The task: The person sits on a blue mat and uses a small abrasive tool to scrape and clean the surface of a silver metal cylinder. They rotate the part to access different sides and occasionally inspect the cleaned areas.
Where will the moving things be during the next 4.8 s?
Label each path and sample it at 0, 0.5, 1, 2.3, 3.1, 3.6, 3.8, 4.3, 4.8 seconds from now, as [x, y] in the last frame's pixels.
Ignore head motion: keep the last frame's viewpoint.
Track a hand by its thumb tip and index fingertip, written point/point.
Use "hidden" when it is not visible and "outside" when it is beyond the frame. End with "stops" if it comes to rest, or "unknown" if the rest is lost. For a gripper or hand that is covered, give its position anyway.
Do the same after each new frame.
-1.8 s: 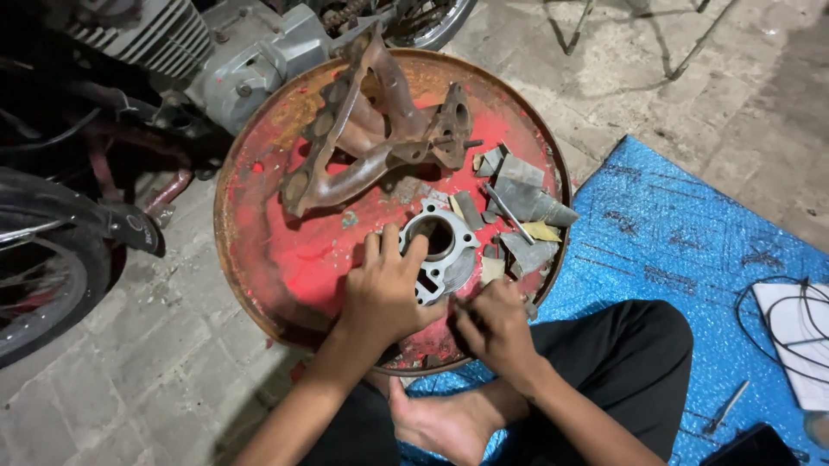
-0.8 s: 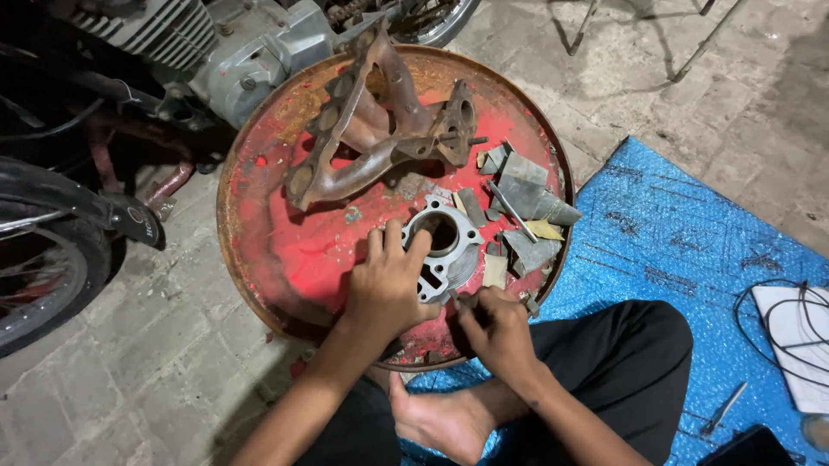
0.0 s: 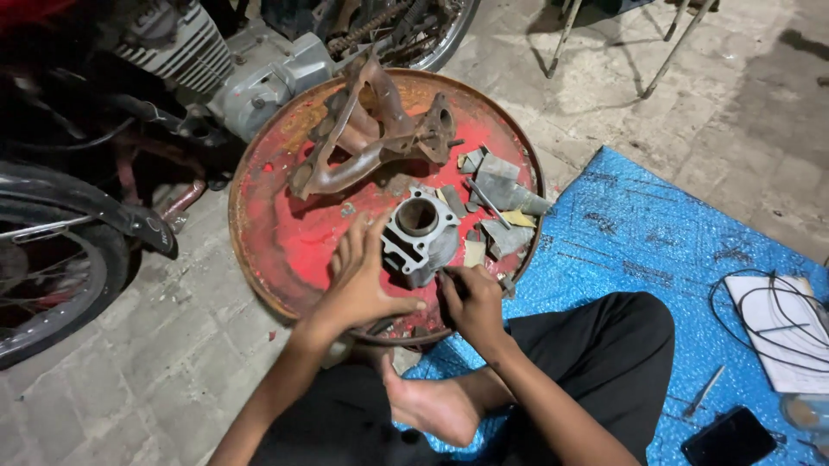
silver metal engine cylinder: [420, 236] [420, 236] [420, 236] [413, 232] [415, 198] [404, 187] [401, 180] stops
small rolled gray abrasive piece: [443, 273] [457, 265] [460, 267] [453, 248] [443, 228] [440, 214] [438, 209] [428, 216] [426, 222]
left hand: [424, 303]/[385, 209] [379, 376]/[360, 316] outside/[380, 464] [436, 289]/[413, 225] [418, 235]/[409, 192] [414, 218]/[402, 171] [410, 211]/[399, 166] [412, 211]/[392, 170] [406, 208]/[390, 174]
right hand: [442, 278]/[445, 271] [452, 268]/[454, 266] [461, 271]/[462, 266] [453, 255]/[457, 250] [444, 228]/[448, 230] [441, 218]/[446, 220] [440, 211]/[444, 215] [429, 215]/[438, 223] [429, 223]/[436, 229]

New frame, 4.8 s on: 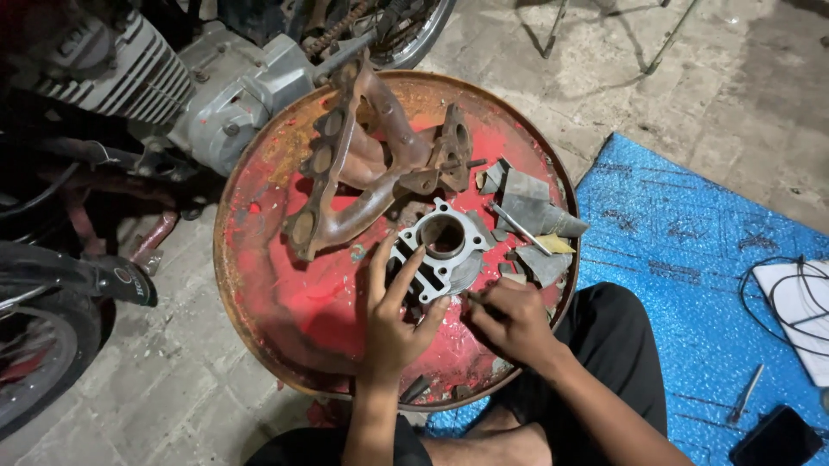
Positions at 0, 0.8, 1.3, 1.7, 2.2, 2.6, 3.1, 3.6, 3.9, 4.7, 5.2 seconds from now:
silver metal engine cylinder: [438, 252] [438, 252] [444, 259] [458, 269] [456, 272] [456, 272] [459, 269] [453, 267] [467, 265] [509, 248] [494, 257]
small rolled gray abrasive piece: [469, 296] [466, 299] [493, 306] [473, 312] hidden hidden hidden hidden [503, 288] [555, 233] [554, 235]
left hand: [450, 297]/[426, 252] [445, 304]/[431, 269] [452, 308]/[423, 284] [466, 316]/[429, 291] [463, 318]/[430, 292] [459, 321]/[428, 295] [463, 314]/[433, 297] [468, 313]/[436, 297] [480, 307]/[453, 283] [548, 277]/[517, 240] [528, 289]/[473, 252]
right hand: [474, 298]/[483, 305] [471, 306]/[475, 301] [497, 311]/[495, 309] [481, 318]/[480, 313] [481, 329]/[475, 317] [476, 324]/[475, 318] [466, 322]/[486, 325] [487, 300]/[492, 295] [503, 293]/[509, 295] [551, 233]/[546, 234] [560, 239]/[558, 236]

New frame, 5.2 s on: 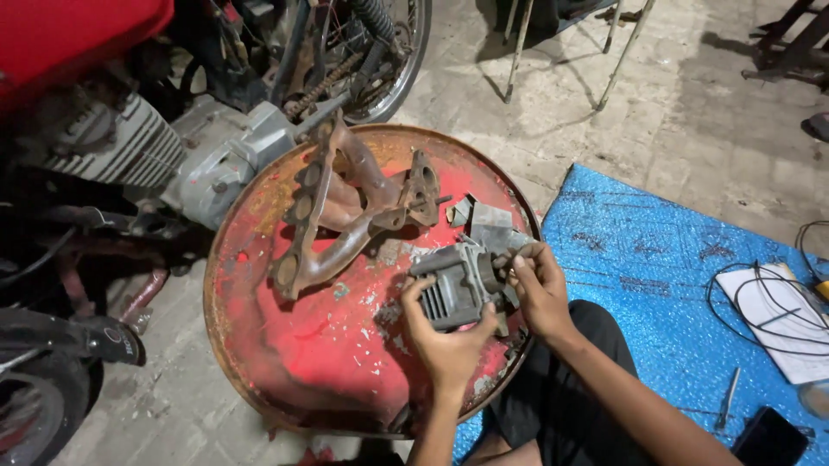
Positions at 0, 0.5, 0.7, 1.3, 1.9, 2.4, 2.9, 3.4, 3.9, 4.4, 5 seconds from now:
silver metal engine cylinder: [460, 286] [418, 308] [410, 309] [417, 312] stops
small rolled gray abrasive piece: [512, 261] [468, 293] [471, 299] [476, 329] [459, 339] [460, 332] [458, 338] [456, 339] stops
left hand: [488, 310]/[436, 281] [453, 333]/[396, 304] [457, 335]/[382, 310] [430, 355]/[395, 322] [427, 355]/[385, 353] [427, 357]/[384, 350] stops
right hand: [517, 264]/[515, 262] [474, 295]/[468, 295] [478, 302]/[476, 306] [479, 339]/[477, 340] [465, 349]/[465, 345] [471, 339]/[463, 328] [466, 343]/[462, 348] [469, 352]/[460, 338] [460, 336]/[470, 353] [461, 343]/[452, 330] [467, 342]/[455, 327]

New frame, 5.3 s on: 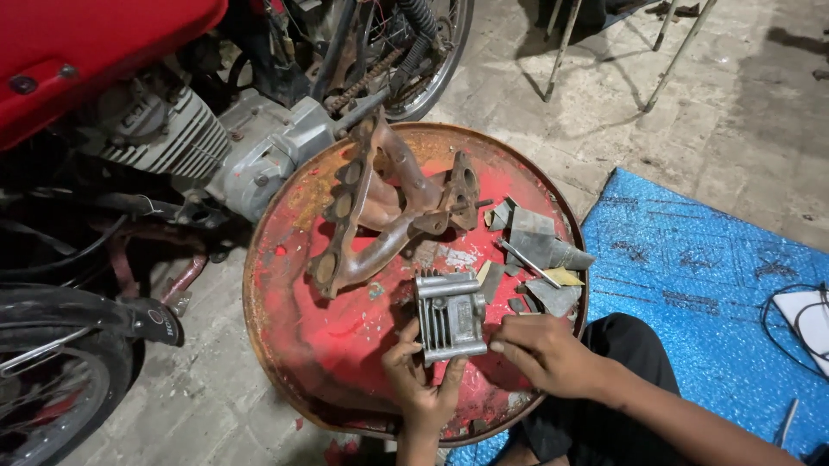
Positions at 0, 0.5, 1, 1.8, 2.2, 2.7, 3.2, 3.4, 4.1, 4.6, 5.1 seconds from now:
silver metal engine cylinder: [451, 315] [448, 315] [448, 320] [448, 316] [448, 316] [446, 308] [460, 290] [460, 298] [463, 304] stops
small rolled gray abrasive piece: [492, 343] [495, 352] [501, 358] [516, 347] [506, 336] [509, 320] [519, 324] stops
left hand: [459, 362]/[417, 348] [458, 363]/[416, 349] [458, 366]/[423, 355] [450, 367]/[445, 370] [469, 357]/[419, 316] [472, 337]/[433, 296] [442, 321]/[420, 287] [440, 332]/[420, 296] [453, 346]/[429, 306] [448, 349]/[422, 307] [445, 346]/[419, 304]
right hand: [497, 347]/[496, 350] [493, 347]/[507, 353] [505, 346]/[512, 371] [524, 357]/[512, 355] [509, 349]/[501, 340] [505, 332]/[503, 330] [517, 335]/[518, 331] stops

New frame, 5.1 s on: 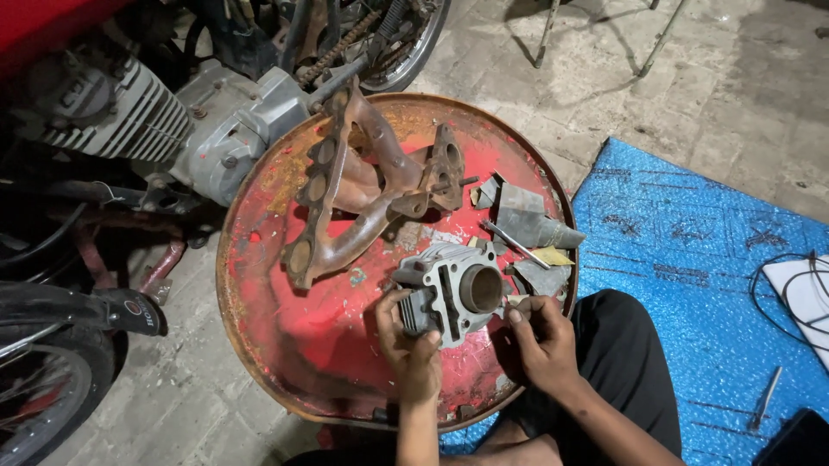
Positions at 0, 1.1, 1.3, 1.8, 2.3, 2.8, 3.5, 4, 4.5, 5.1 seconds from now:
silver metal engine cylinder: [449, 294] [462, 298] [463, 297] [471, 301] [471, 302] [462, 298] [445, 286] [447, 284] [440, 304] [436, 308]
small rolled gray abrasive piece: [512, 306] [479, 349] [477, 351] [487, 359] [484, 364] [511, 350] [530, 330] [540, 337] [521, 305] [486, 335]
left hand: [436, 336]/[408, 292] [456, 345]/[433, 299] [455, 340]/[435, 296] [457, 326]/[446, 309] [457, 325]/[446, 309] [446, 321]/[435, 302] [409, 313]/[400, 292] [409, 300]/[402, 287] [408, 339]/[403, 330] [416, 349]/[403, 332]
right hand: [513, 316]/[514, 315] [488, 360]/[479, 349] [487, 368]/[479, 348] [497, 369]/[499, 379] [497, 366]/[495, 371] [521, 357]/[511, 364] [522, 337]/[525, 355] [527, 341]/[540, 366] [518, 317]/[512, 314] [490, 342]/[485, 333]

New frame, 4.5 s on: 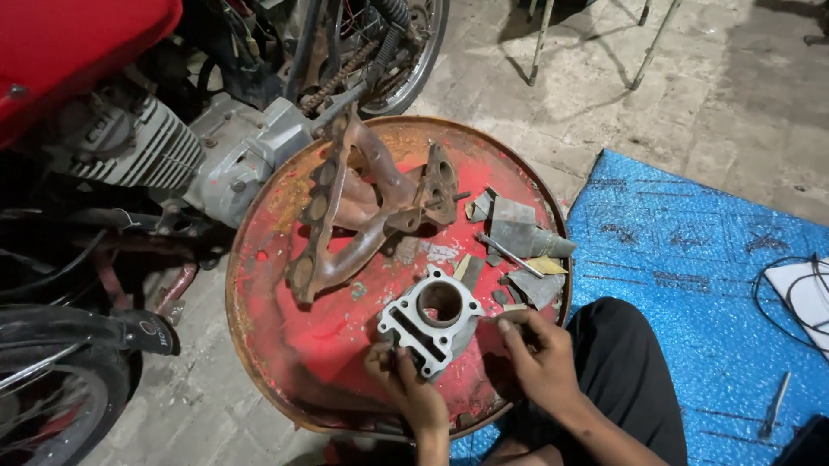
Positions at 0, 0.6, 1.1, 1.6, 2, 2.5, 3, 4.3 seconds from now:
small rolled gray abrasive piece: [505, 317] [472, 348] [462, 360] [467, 340] [462, 351] [464, 346] [462, 340] [503, 323]
left hand: [400, 355]/[396, 347] [407, 365]/[395, 349] [406, 368]/[393, 350] [401, 364]/[391, 352] [400, 364]/[389, 353] [403, 362]/[391, 351] [404, 361]/[393, 353] [406, 374]/[393, 350]
right hand: [503, 329]/[498, 326] [476, 355]/[470, 345] [469, 362]/[465, 356] [470, 355]/[466, 346] [469, 362]/[461, 348] [470, 359]/[463, 348] [465, 354]/[461, 347] [506, 330]/[501, 329]

